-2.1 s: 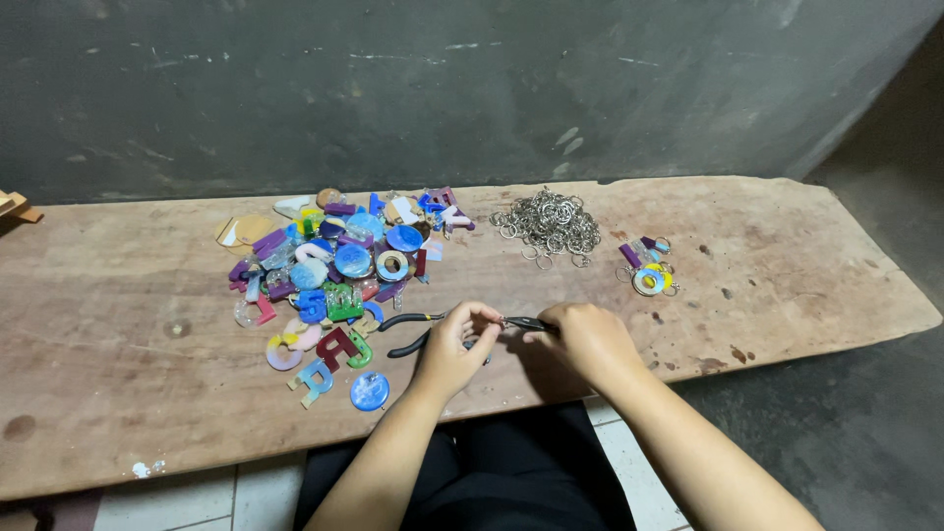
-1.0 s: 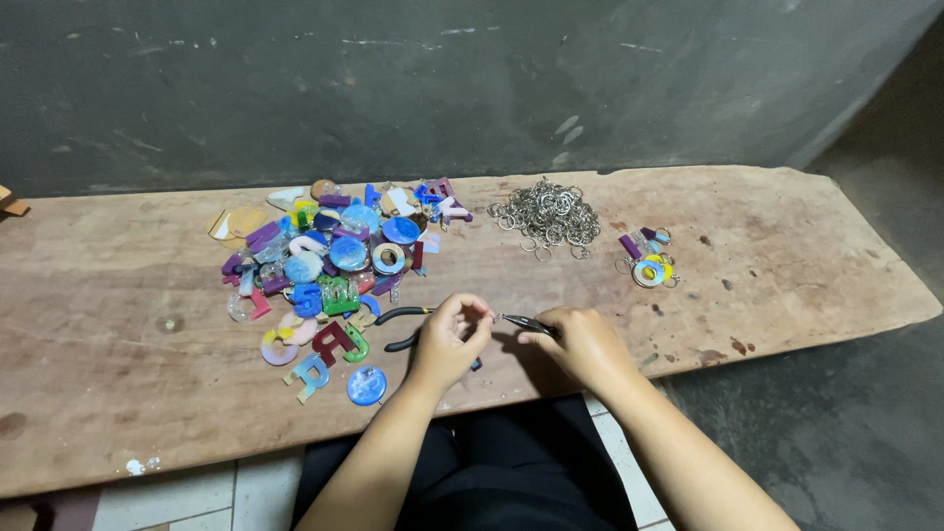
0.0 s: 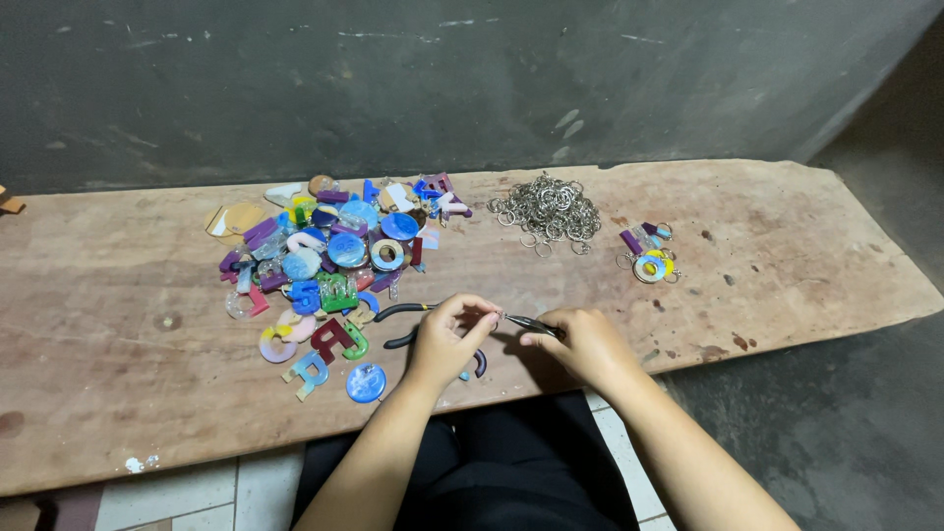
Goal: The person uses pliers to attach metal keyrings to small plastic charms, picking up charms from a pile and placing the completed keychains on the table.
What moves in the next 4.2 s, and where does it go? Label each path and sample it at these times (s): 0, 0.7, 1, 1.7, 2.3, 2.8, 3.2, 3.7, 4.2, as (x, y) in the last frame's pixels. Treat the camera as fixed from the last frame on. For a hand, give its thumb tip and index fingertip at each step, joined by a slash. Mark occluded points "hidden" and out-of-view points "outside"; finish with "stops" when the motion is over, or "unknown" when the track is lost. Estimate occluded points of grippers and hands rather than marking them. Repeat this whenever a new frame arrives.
black-handled needle-nose pliers: (540, 327) (536, 329) (518, 333) (511, 331) (508, 333) (519, 334) (515, 335) (512, 338) (521, 330)
left hand: (497, 317)/(494, 310) (493, 317)/(496, 302) (486, 313)/(480, 295) (488, 313)/(477, 304) (485, 319)/(475, 299) (491, 315)/(486, 297) (493, 315)/(485, 295) (493, 316)/(491, 296) (479, 302)/(465, 286)
right hand: (526, 345)/(532, 336) (516, 342)/(522, 338) (502, 345)/(504, 352) (501, 335)/(512, 366) (501, 343)/(510, 369) (510, 344)/(524, 366) (504, 344)/(523, 370) (508, 340)/(513, 370) (513, 338)/(521, 362)

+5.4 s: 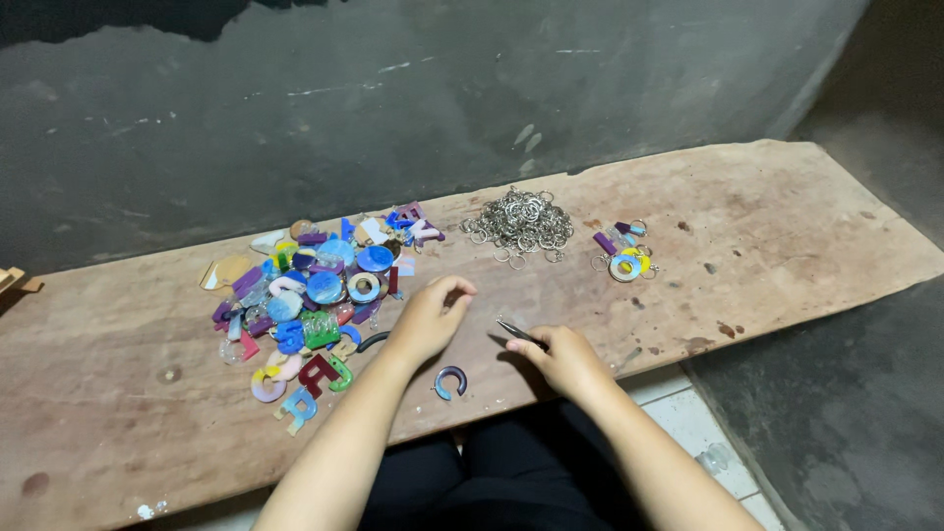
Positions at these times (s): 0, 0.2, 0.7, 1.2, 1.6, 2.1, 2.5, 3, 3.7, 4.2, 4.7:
black-handled needle-nose pliers: (527, 338) (528, 341) (525, 340) (521, 337) (494, 340) stops
left hand: (468, 297)/(474, 289) (440, 299)/(451, 299) (431, 307)/(433, 304) (438, 309)/(443, 291) (451, 316)/(440, 308) (460, 319)/(446, 312) (462, 320)/(447, 315) (462, 326)/(451, 314) (463, 329)/(448, 316) stops
right hand: (510, 343)/(517, 350) (509, 346)/(517, 351) (507, 346)/(516, 352) (504, 342)/(512, 348) (477, 346)/(487, 353) (479, 350)/(487, 359) (475, 349)/(482, 357) (481, 354)/(486, 357) (484, 354)/(490, 353) (483, 358)/(490, 353) (485, 356)/(504, 345)

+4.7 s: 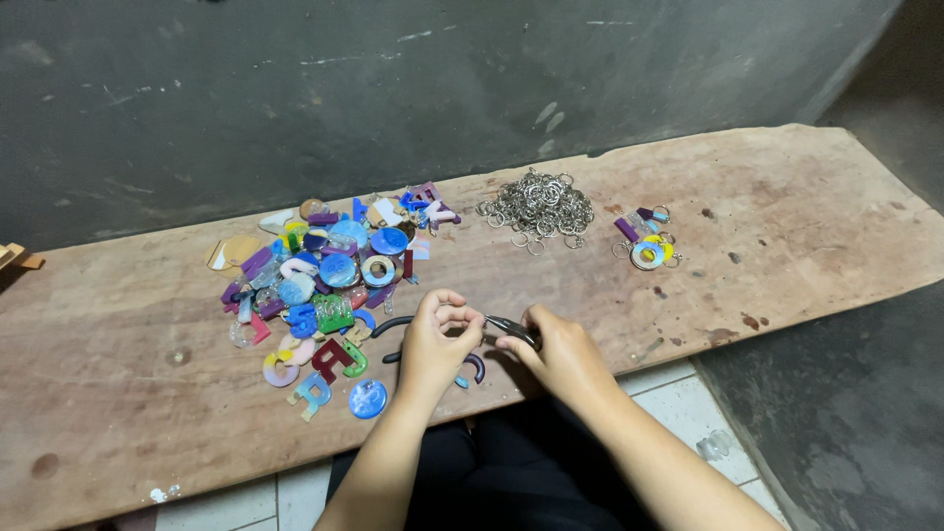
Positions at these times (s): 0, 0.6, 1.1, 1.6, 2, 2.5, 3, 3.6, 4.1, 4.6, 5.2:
black-handled needle-nose pliers: (516, 330) (519, 327) (529, 308) (516, 300) stops
metal keyring with short chain: (485, 330) (487, 338) (493, 317) (487, 307) (483, 310) (489, 309) (485, 315) (487, 306) (485, 313) (485, 316) (492, 311)
purple and blue C-shaped charm: (470, 370) (470, 370) (464, 364) (462, 322) (459, 299) (474, 293) (470, 293) (473, 297) (467, 293) (468, 294) (474, 304)
left hand: (480, 322)/(461, 305) (465, 317)/(462, 310) (464, 385)/(444, 364) (453, 330)/(461, 322) (459, 301)/(455, 290) (470, 305)/(473, 306) (468, 305)/(470, 314) (477, 310)/(477, 322) (472, 307)/(474, 324) (474, 308)/(476, 329) (494, 320)/(493, 339)
right hand: (504, 344)/(523, 333) (511, 341)/(530, 330) (514, 315)/(536, 307) (499, 308)/(522, 300) (501, 312)/(522, 304) (502, 310)/(517, 299) stops

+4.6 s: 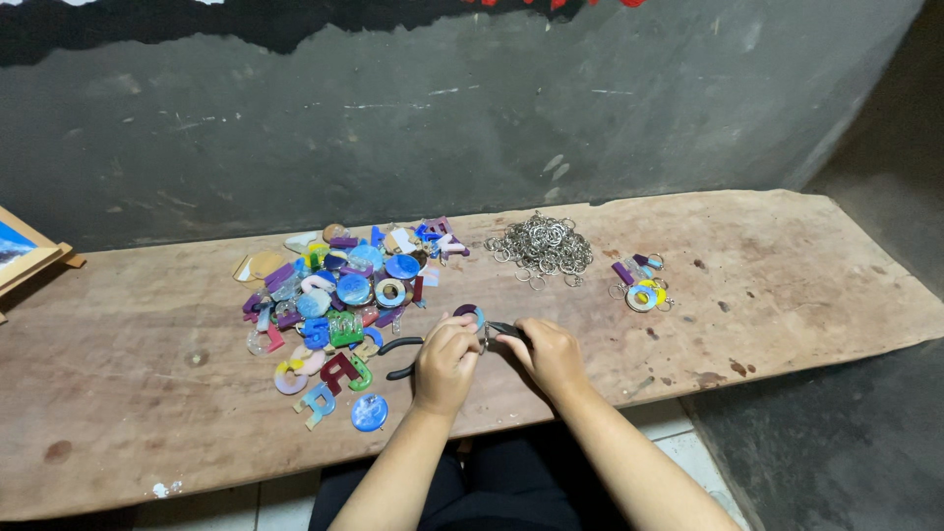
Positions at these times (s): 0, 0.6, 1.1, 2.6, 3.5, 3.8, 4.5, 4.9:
black-handled needle-nose pliers: (515, 332) (517, 331) (518, 330) (501, 316) (513, 358) (503, 367) (508, 338) (509, 337)
purple and blue C-shaped charm: (470, 316) (475, 325) (476, 320) (430, 336) (455, 339) (456, 345) (416, 365) (425, 360)
left hand: (475, 330)/(476, 349) (492, 342)/(490, 360) (492, 342)/(486, 355) (446, 325)/(438, 313) (494, 332)/(497, 322) (489, 340)/(492, 334) (456, 347)/(458, 329) (467, 348)/(462, 328)
right hand: (500, 339)/(513, 328) (504, 337)/(514, 327) (504, 337)/(515, 326) (519, 319)/(513, 314) (508, 329)/(508, 334) (496, 344)/(495, 343) (483, 348)/(478, 343) (477, 344)/(475, 342)

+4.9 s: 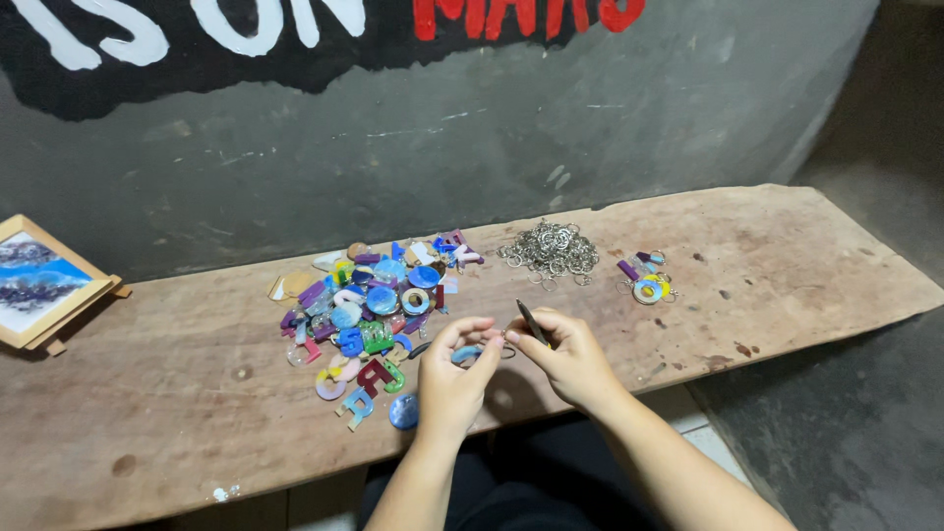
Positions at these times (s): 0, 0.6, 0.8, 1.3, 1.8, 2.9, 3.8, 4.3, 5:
black-handled needle-nose pliers: (537, 329) (546, 348) (546, 354) (532, 386) (534, 386) (535, 393) (540, 396) (546, 396) (553, 402)
metal keyring with short chain: (506, 348) (491, 334) (491, 332) (497, 338) (502, 345) (500, 353) (500, 378) (507, 367) (510, 378)
purple and blue C-shaped charm: (465, 354) (467, 353) (465, 352) (471, 361) (475, 366) (471, 372) (476, 349) (491, 359) (492, 361)
left hand: (501, 341)/(494, 324) (484, 339)/(480, 331) (482, 335)/(478, 332) (488, 339)/(485, 338) (494, 348)/(489, 346) (493, 354)/(478, 357) (476, 361)/(468, 342) (497, 379)/(474, 346) (490, 373)/(483, 350)
right hand: (509, 337)/(506, 336) (545, 355)/(522, 342) (550, 361)/(518, 334) (547, 412)/(493, 386) (551, 411)/(501, 397) (538, 408)/(511, 418) (542, 412)/(527, 434) (550, 409)/(536, 436) (558, 410)/(546, 441)

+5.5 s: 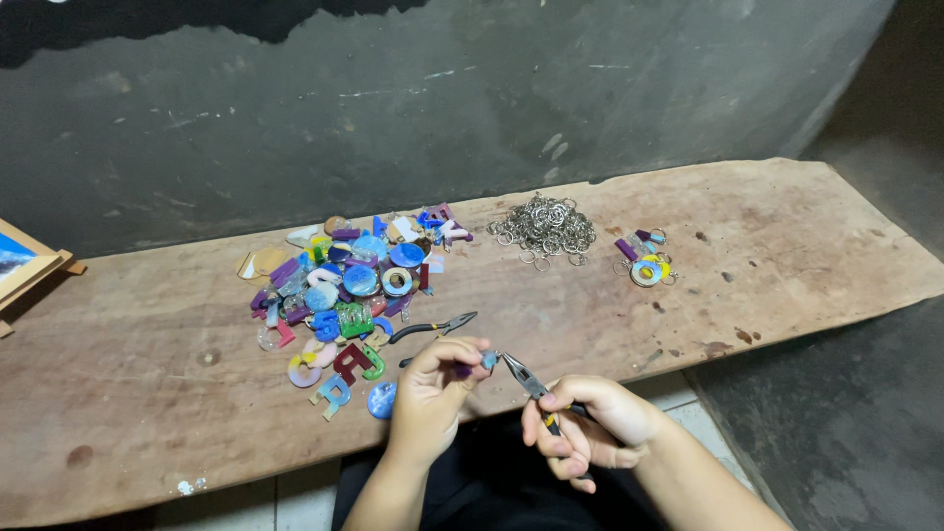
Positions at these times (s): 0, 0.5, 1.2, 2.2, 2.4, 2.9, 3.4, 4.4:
black-handled needle-nose pliers: (541, 395) (540, 404) (536, 381) (524, 381) stops
left hand: (484, 369)/(477, 363) (472, 365)/(470, 379) (468, 351)/(460, 345) (481, 356)/(470, 349) (481, 357)/(476, 350) (481, 356)/(478, 351) (481, 362)/(474, 355) (481, 359)/(488, 347)
right hand: (546, 405)/(533, 440) (550, 415)/(536, 452) (540, 391)/(524, 422) (521, 394)/(508, 413) (519, 395)/(512, 414) (522, 393)/(526, 412) stops

